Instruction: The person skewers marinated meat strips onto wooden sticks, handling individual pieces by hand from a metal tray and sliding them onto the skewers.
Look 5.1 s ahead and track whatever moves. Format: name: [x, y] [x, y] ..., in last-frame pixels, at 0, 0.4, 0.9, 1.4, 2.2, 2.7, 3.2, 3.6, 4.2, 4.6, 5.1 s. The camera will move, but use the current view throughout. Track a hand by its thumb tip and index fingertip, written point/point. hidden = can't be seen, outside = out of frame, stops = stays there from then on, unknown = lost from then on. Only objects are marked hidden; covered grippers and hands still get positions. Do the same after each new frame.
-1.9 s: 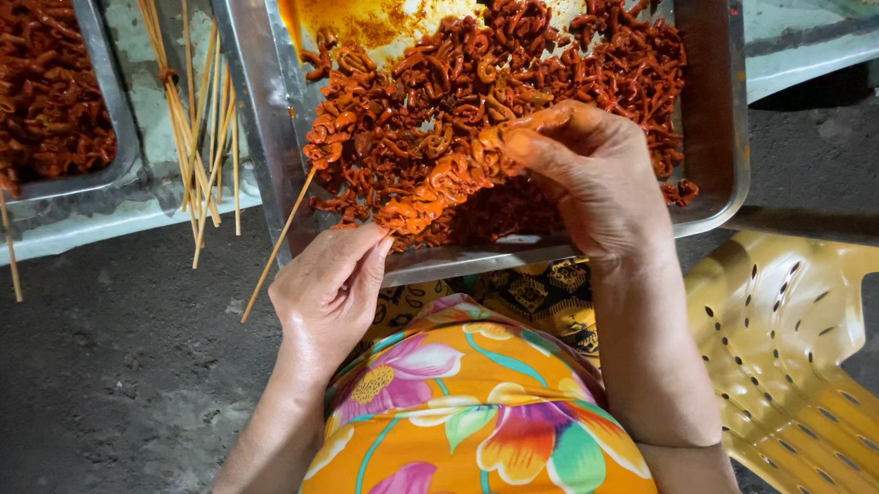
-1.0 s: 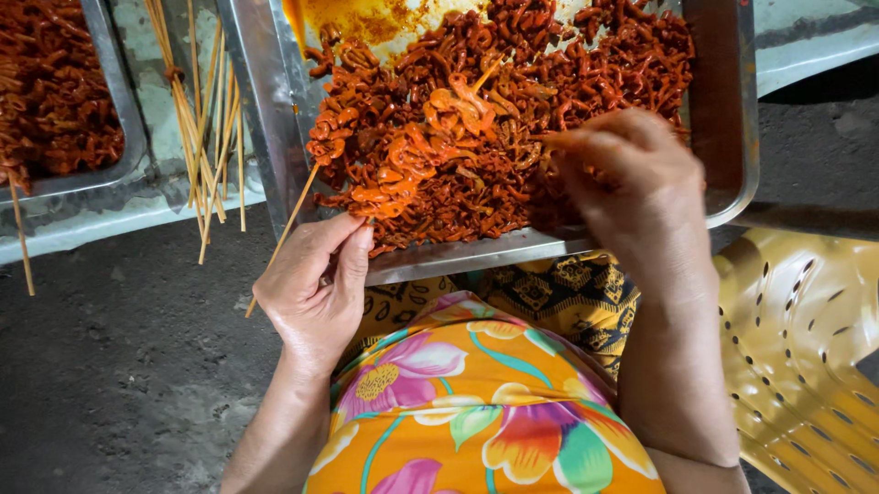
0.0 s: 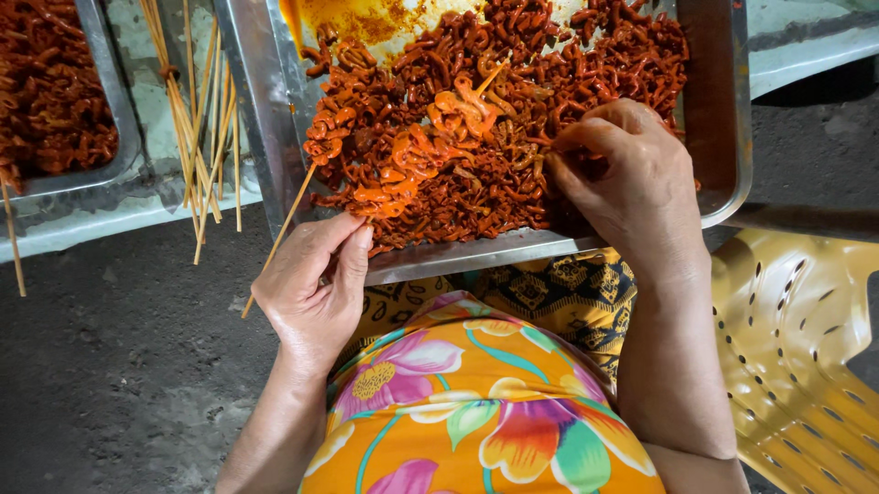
wooden skewer loaded with marinated meat: [422, 154] [427, 155] [427, 153] [429, 156] [431, 157] [445, 170] [452, 176] stops
curly marinated meat strip: [549, 145] [560, 149] [557, 144] [548, 140] [550, 137] [552, 116] [550, 128] [551, 130] [554, 123] [553, 125] [546, 129]
left hand: [364, 229]/[354, 220] [367, 231]/[358, 222] [368, 229]/[358, 223] [369, 231]/[360, 225] [373, 231]/[361, 224] [379, 236]/[369, 227] [385, 239]/[375, 230] stops
right hand: [555, 160]/[566, 141] [578, 145]/[587, 123] [584, 131]/[588, 99] [551, 131]/[548, 110] [561, 123]/[545, 100] [569, 127]/[581, 99] [590, 107]/[590, 92] [578, 115]/[578, 89] [581, 111]/[577, 88] [577, 115]/[577, 91] [574, 134]/[573, 105]

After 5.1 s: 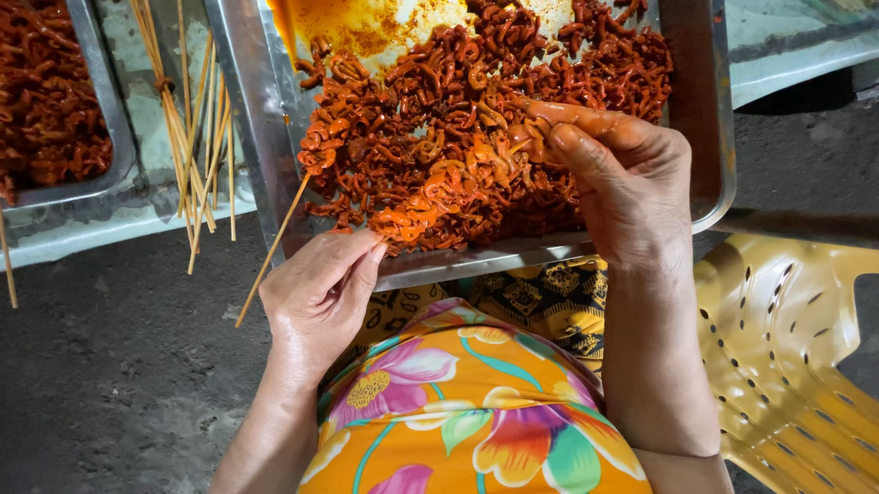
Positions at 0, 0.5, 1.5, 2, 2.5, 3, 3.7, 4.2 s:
right hand: [562, 142]/[560, 114] [561, 141]/[575, 124] [574, 122]/[575, 103] [567, 123]/[564, 107] [566, 126]/[559, 110] [546, 133]/[543, 104] [545, 144]/[559, 125] [561, 132]/[566, 114]

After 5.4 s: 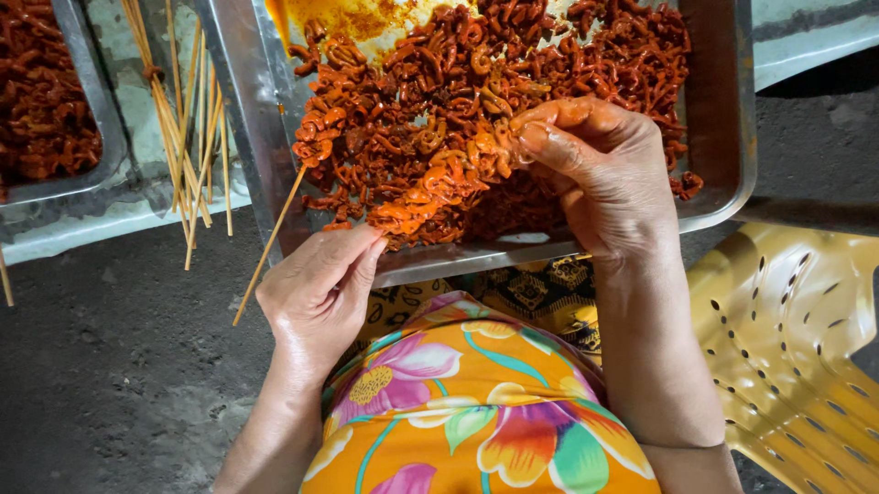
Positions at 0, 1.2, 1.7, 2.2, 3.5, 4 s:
wooden skewer loaded with marinated meat: [446, 177] [427, 146] [428, 147] [426, 150] [452, 169] [450, 165]
curly marinated meat strip: hidden hidden hidden [520, 101] [547, 121] [540, 137]
left hand: [383, 240]/[371, 229] [362, 231]/[352, 222] [364, 233]/[352, 224] [361, 233]/[348, 224] [377, 239]/[366, 228] [376, 238]/[366, 229]
right hand: [538, 140]/[541, 121] [530, 179]/[555, 160] [544, 165]/[541, 143] [513, 111]/[521, 88] [580, 101]/[569, 81] [559, 115]/[560, 84]

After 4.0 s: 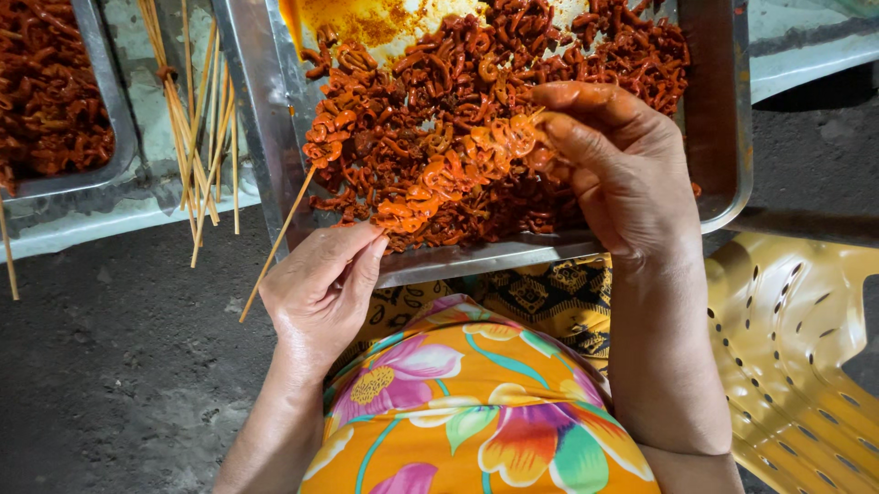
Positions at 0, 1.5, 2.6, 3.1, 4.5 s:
curly marinated meat strip: [544, 144] [540, 116] [522, 113] stops
right hand: [562, 123]/[563, 94] [572, 119]/[578, 98] [546, 148]/[547, 117] [574, 120]/[570, 105] [554, 113]/[565, 89]

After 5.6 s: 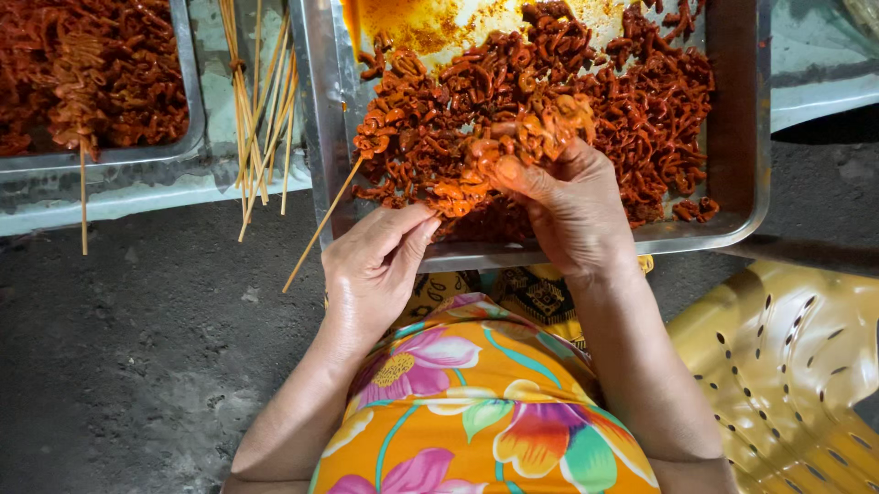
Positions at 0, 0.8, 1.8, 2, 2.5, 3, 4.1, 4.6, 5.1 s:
wooden skewer loaded with marinated meat: [508, 151] [526, 130] [530, 162] [535, 165] outside outside hidden hidden hidden
wooden skewer partly filled with marinated meat: [380, 126] [380, 126] [380, 126] [380, 126] [380, 126] [380, 126] [480, 51] [542, 83] [569, 118]
left hand: [435, 222]/[427, 212] [447, 211]/[437, 203] [459, 226]/[450, 216] [461, 233]/[456, 215] [312, 53]/[345, 28] outside [406, 142]/[410, 138] [426, 187]/[423, 171] [460, 211]/[458, 199]
right hand: [514, 170]/[516, 130] [482, 197]/[491, 153] [596, 125]/[606, 79] [615, 127]/[627, 91] [597, 183]/[628, 124] [560, 189]/[579, 149] [647, 156]/[661, 137] [620, 162]/[618, 129] [576, 133]/[569, 105]

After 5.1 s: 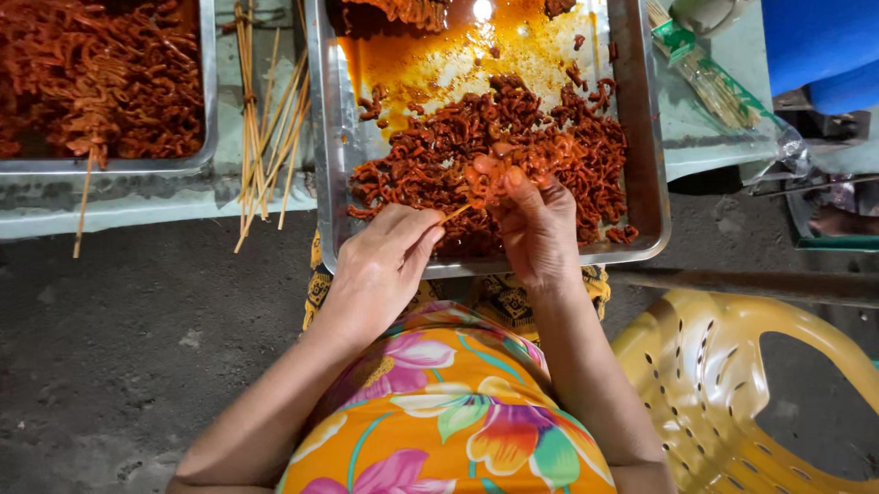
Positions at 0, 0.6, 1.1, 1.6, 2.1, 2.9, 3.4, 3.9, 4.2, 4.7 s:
wooden skewer partly filled with marinated meat: [511, 172] [498, 179] [488, 178] [482, 181] [475, 186] [479, 179] [481, 177] [416, 148] [433, 155] [431, 158]
left hand: [437, 232]/[436, 222] [446, 230]/[444, 218] [435, 229]/[435, 218] [428, 231]/[427, 219] [426, 234]/[426, 220] [423, 229]/[420, 216] [430, 227]/[428, 215] [374, 198]/[384, 195] [382, 210]/[396, 212] [384, 214]/[390, 210]
right hand: [517, 181]/[510, 163] [491, 184]/[484, 159] [521, 163]/[506, 155] [559, 156]/[509, 134] [532, 158]/[513, 145] [502, 193]/[526, 130] [468, 200]/[477, 163] [613, 182]/[627, 162] [596, 207]/[600, 193] [580, 206]/[583, 189]

